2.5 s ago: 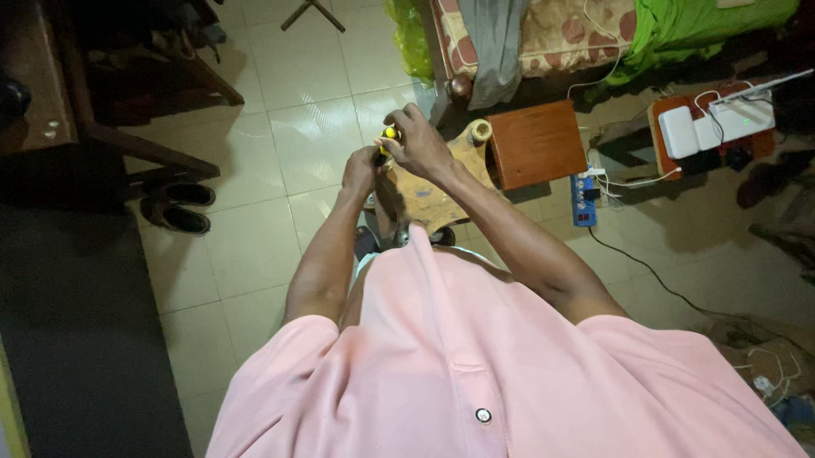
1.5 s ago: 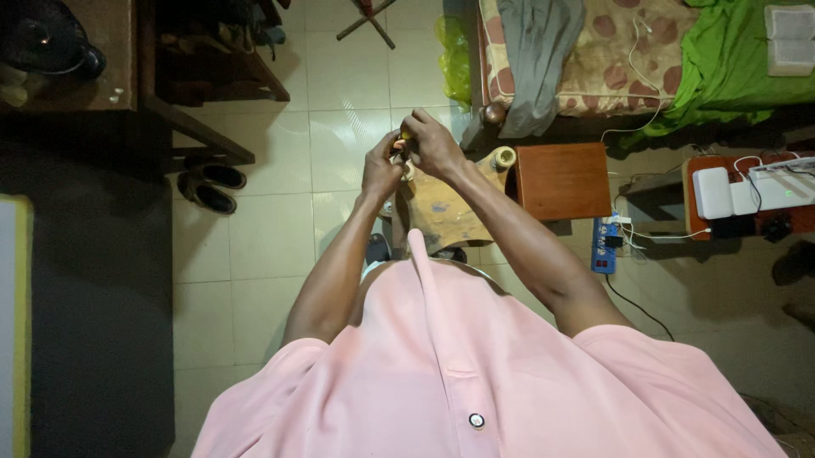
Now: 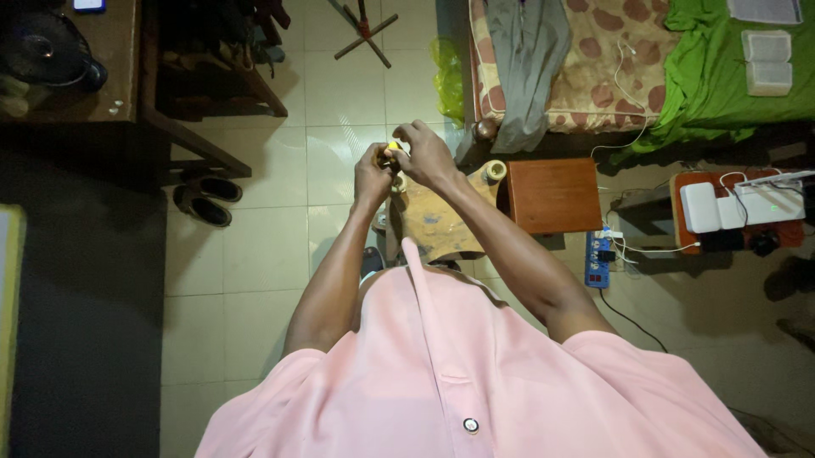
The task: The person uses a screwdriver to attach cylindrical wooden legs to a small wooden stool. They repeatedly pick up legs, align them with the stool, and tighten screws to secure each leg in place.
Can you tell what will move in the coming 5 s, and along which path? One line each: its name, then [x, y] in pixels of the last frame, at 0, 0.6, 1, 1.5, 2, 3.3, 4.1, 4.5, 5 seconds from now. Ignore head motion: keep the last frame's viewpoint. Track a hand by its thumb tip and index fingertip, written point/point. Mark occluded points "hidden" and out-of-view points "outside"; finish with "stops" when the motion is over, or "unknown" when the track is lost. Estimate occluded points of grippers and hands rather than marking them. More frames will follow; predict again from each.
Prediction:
yellow-handled screwdriver: [392, 148] [396, 150] [401, 150] [402, 150] [399, 153] [403, 151] stops
left hand: [395, 162]/[390, 149] [401, 167]/[396, 151] [401, 165]/[397, 148] [402, 168]/[398, 147] [401, 166]/[398, 145] [401, 169]/[399, 156] [406, 169]/[402, 152] stops
right hand: [393, 151]/[399, 136] [405, 155]/[398, 144] [402, 160]/[396, 144] [404, 157]/[403, 145] [404, 164]/[392, 149] [400, 153]/[407, 138] [406, 161]/[398, 141] stops

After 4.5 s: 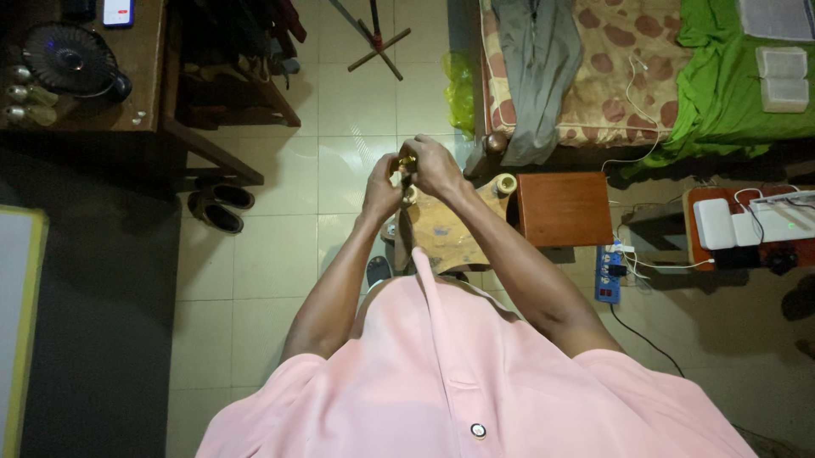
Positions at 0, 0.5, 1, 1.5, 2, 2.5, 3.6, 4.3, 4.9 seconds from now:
yellow-handled screwdriver: [405, 162] [407, 163] [409, 159] [408, 166] [411, 166] [433, 198] [446, 237] [449, 222] [457, 213]
gold cup-shaped leg piece: [410, 195] [410, 195] [410, 195] [410, 195] [410, 195] [401, 192] [422, 202] [456, 171] [454, 171]
left hand: [411, 178]/[403, 157] [409, 178]/[405, 158] [412, 185]/[405, 157] [405, 179]/[407, 162] [411, 187]/[409, 161] [399, 213]/[400, 184] [406, 212]/[412, 190] [428, 196]/[409, 154] [429, 205]/[415, 180]
right hand: [411, 172]/[407, 155] [409, 174]/[399, 156] [411, 171]/[403, 158] [411, 176]/[402, 161] [410, 176]/[415, 161] [446, 202]/[441, 191] [453, 252]/[449, 234] [449, 235]/[449, 221] [449, 218]/[465, 212]

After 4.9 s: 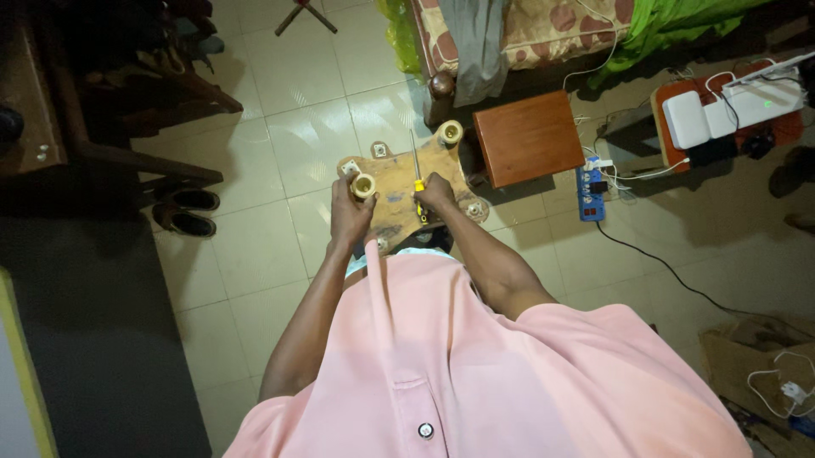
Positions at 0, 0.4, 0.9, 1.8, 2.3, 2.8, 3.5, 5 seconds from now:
yellow-handled screwdriver: [419, 186] [417, 184] hidden hidden hidden hidden hidden [401, 192]
gold cup-shaped leg piece: [363, 186] [365, 190] [377, 193] [382, 200] [387, 197] [393, 201] [391, 202] [297, 257]
round metallic leg knob: hidden hidden hidden hidden [378, 186] hidden hidden [287, 260]
left hand: [375, 195]/[355, 171] [378, 199]/[358, 177] [383, 208]/[371, 177] [374, 198]/[378, 195] [385, 200]/[368, 183] [387, 214]/[383, 191] [390, 218]/[385, 189] [297, 253]/[294, 249]
right hand: [410, 194]/[427, 183] [410, 191]/[429, 183] [389, 191]/[389, 185] [392, 194]/[391, 192] [402, 183]/[389, 186] [404, 179]/[390, 183] [398, 184]/[387, 188] [307, 248]/[306, 253]

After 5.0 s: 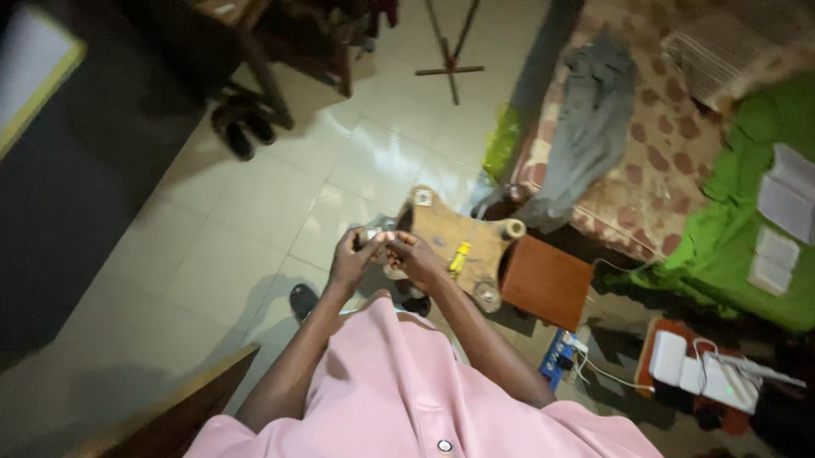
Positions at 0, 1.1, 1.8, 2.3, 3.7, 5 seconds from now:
gold cup-shaped leg piece: [386, 239] [184, 199] [84, 137] outside outside outside
round metallic leg knob: [367, 237] [163, 224] [60, 155] [29, 80] outside outside
left hand: [381, 237]/[376, 233] [209, 224]/[200, 210] [126, 160]/[115, 149] [97, 101]/[89, 83] outside [54, 37]/[57, 31]
right hand: [390, 238]/[384, 241] [252, 194]/[250, 201] [165, 146]/[158, 151] [87, 78]/[101, 78] [90, 23]/[110, 28] outside

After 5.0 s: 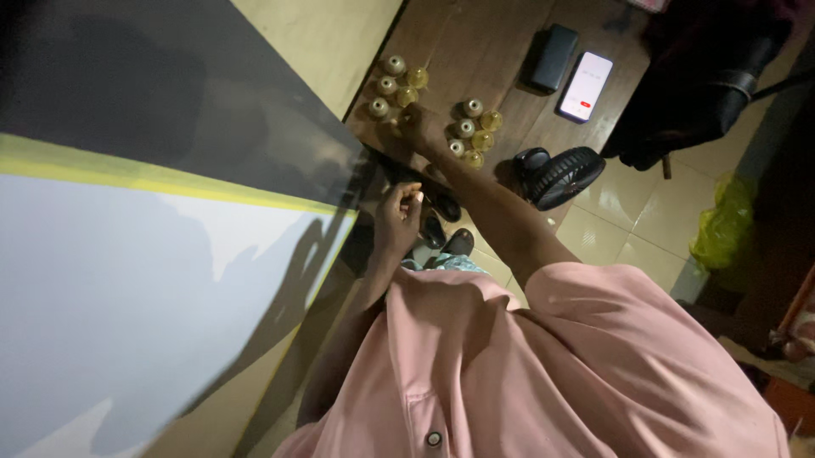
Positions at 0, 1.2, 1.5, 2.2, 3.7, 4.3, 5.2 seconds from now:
gold cup-shaped leg piece: [399, 121] [379, 142] [379, 142] [379, 142] [379, 142] [379, 142] hidden
left hand: [419, 196]/[417, 187] [414, 202]/[408, 187] [414, 210]/[412, 201] [411, 205]/[401, 196] [419, 219]/[417, 214] [568, 306]/[577, 299] [714, 430]/[708, 423]
right hand: [394, 124]/[404, 115] [420, 180]/[417, 194] [422, 190]/[415, 202] [416, 162]/[414, 152] [422, 183]/[423, 171] [544, 279]/[539, 267] outside/[697, 446]

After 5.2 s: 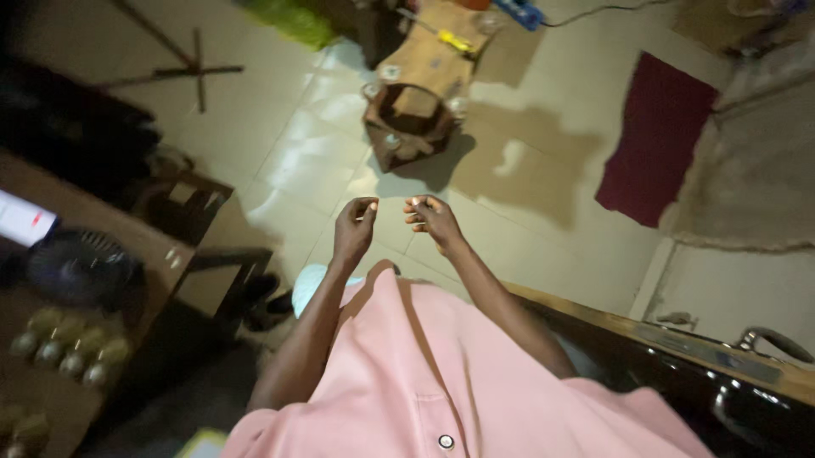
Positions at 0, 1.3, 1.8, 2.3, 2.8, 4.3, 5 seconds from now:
yellow-handled screwdriver: [447, 37] [447, 37] [447, 37] [418, 71] [450, 90] [411, 99] [415, 104]
left hand: [373, 206]/[374, 202] [416, 114]/[415, 117] [412, 138]/[411, 141] [409, 145]/[402, 142] [412, 112]/[397, 82] [414, 132]/[413, 128] [409, 139]/[405, 135]
right hand: [416, 201]/[408, 202] [454, 105]/[455, 107] [421, 108]/[427, 94] [422, 104]/[429, 101] [466, 105]/[457, 103] [411, 112]/[394, 102] [415, 116]/[399, 105]

